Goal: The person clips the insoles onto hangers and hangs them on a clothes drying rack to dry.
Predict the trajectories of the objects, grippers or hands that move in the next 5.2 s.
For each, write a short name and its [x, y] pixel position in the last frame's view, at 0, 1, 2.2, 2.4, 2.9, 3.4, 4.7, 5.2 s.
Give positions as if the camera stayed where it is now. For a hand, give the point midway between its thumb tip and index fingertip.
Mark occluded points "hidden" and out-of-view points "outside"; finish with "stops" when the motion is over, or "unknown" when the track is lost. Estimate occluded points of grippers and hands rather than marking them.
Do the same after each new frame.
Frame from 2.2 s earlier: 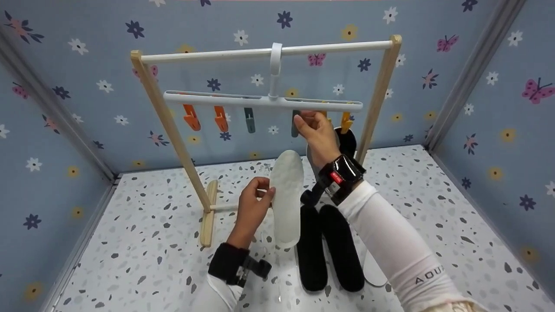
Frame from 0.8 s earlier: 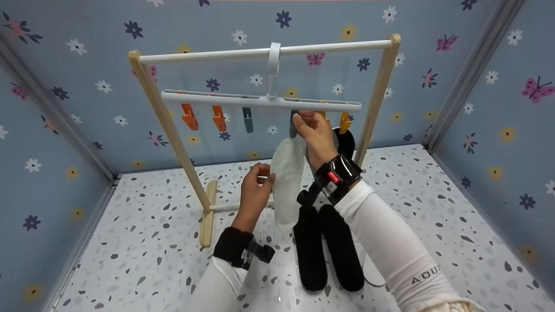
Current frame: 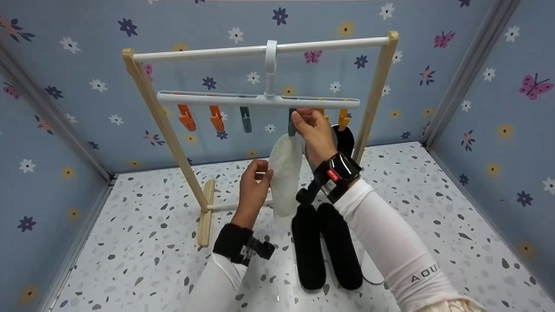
pale green insole: [284, 177] [285, 171] [286, 169] [286, 169] [286, 170] [284, 168] [288, 159] [288, 159]
left hand: [266, 164] [266, 160] [267, 159] [267, 158] [266, 159] [264, 165] [261, 202] [256, 216]
right hand: [288, 110] [288, 109] [288, 109] [288, 109] [286, 111] [286, 112] [301, 152] [314, 181]

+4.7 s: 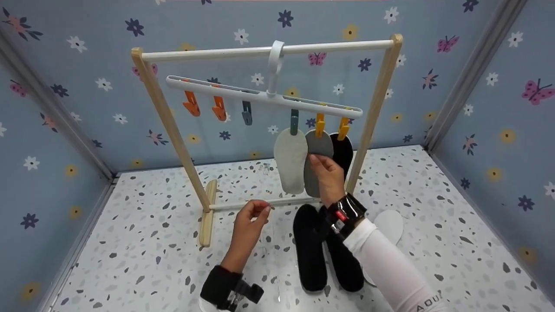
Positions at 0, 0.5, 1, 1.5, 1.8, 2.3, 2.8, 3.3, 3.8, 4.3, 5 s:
white insole: [388, 231] [388, 231] [388, 231] [388, 231] [388, 231] [380, 249] [381, 249] [387, 249] [388, 252] [392, 260] [379, 257]
left hand: [264, 202] [259, 217] [254, 219] [253, 219] [254, 223] [255, 226] [253, 215] [252, 210] [244, 216] [237, 206] [232, 140]
right hand: [304, 153] [317, 183] [352, 199] [391, 210] [397, 215] [392, 222] [391, 223] [393, 223] [393, 221] [401, 217] [394, 211]

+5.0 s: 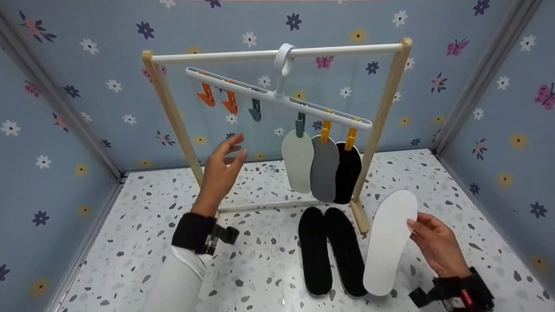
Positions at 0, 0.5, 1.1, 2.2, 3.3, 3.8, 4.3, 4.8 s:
white insole: [388, 242] [357, 257] [329, 261] [288, 233] [273, 197] [272, 192] stops
left hand: [240, 140] [241, 112] [246, 99] [256, 111] stops
right hand: [401, 214] [367, 227] [336, 231] [292, 202] [277, 168] [277, 163] stops

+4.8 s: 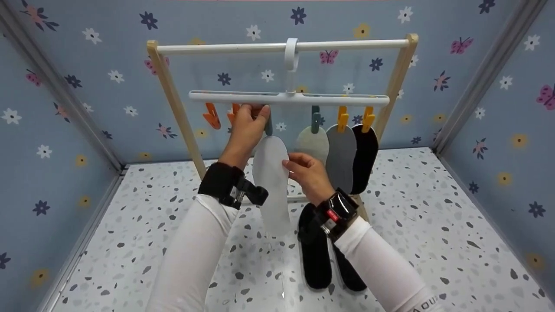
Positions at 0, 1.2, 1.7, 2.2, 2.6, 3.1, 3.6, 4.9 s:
white insole: [272, 184] [272, 181] [272, 179] [270, 169] [270, 165] [270, 164] [267, 164] [266, 160]
left hand: [260, 103] [262, 103] [261, 106] [260, 107] [259, 108] [258, 108] [254, 107] [250, 127]
right hand: [277, 156] [276, 153] [277, 152] [289, 167] [292, 181] [302, 187] [320, 186] [334, 195]

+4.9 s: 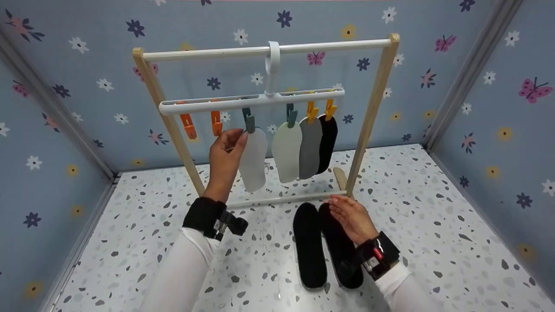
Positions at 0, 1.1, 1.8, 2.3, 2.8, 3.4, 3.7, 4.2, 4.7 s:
left hand: [240, 130] [223, 124] [220, 119] [217, 119] [220, 119] [223, 120] stops
right hand: [326, 194] [336, 198] [332, 208] [332, 217] [332, 223] [332, 222] [335, 216] [342, 212] [339, 207]

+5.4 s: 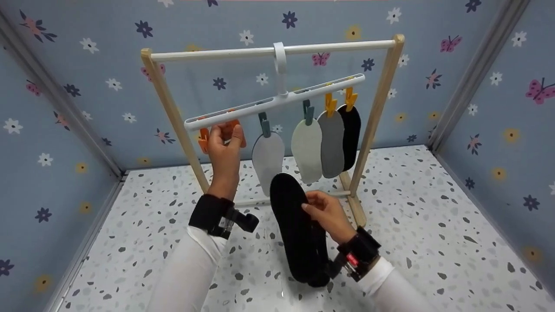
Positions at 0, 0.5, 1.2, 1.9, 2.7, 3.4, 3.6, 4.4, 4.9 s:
black insole: [295, 227] [278, 219] [267, 208] [263, 202] [260, 197] [257, 194] [256, 191] [251, 176] [252, 175]
right hand: [296, 199] [278, 192] [269, 183] [263, 177] [260, 173] [259, 172] [260, 178] [271, 221] [280, 225]

